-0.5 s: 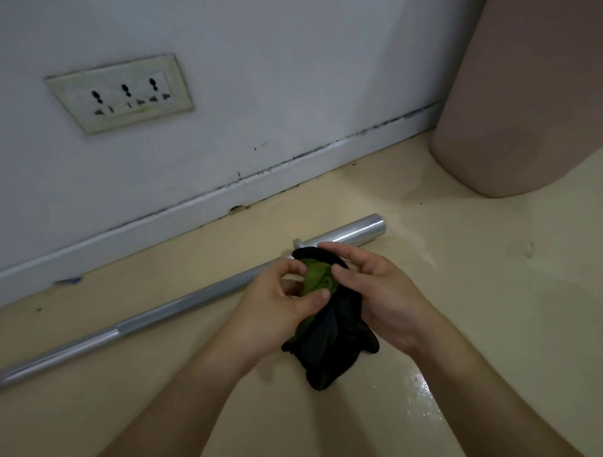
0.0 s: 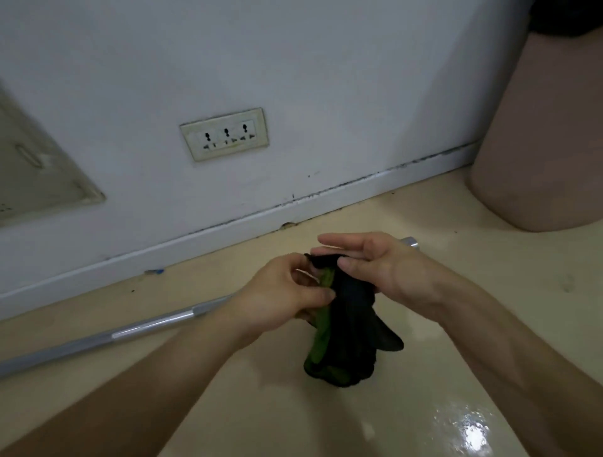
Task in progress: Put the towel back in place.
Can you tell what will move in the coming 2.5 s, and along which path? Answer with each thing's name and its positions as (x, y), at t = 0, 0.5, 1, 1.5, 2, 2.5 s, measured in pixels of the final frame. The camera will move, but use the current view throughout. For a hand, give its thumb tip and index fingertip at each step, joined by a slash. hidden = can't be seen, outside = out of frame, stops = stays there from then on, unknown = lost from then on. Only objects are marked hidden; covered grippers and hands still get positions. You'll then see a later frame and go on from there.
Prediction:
dark gray and green towel: (346, 322) (265, 260) (150, 136) hidden hidden hidden
left hand: (331, 295)/(327, 279) (249, 210)/(241, 213) (153, 292)/(176, 323) unknown
right hand: (335, 261)/(313, 240) (299, 234)/(304, 247) outside unknown

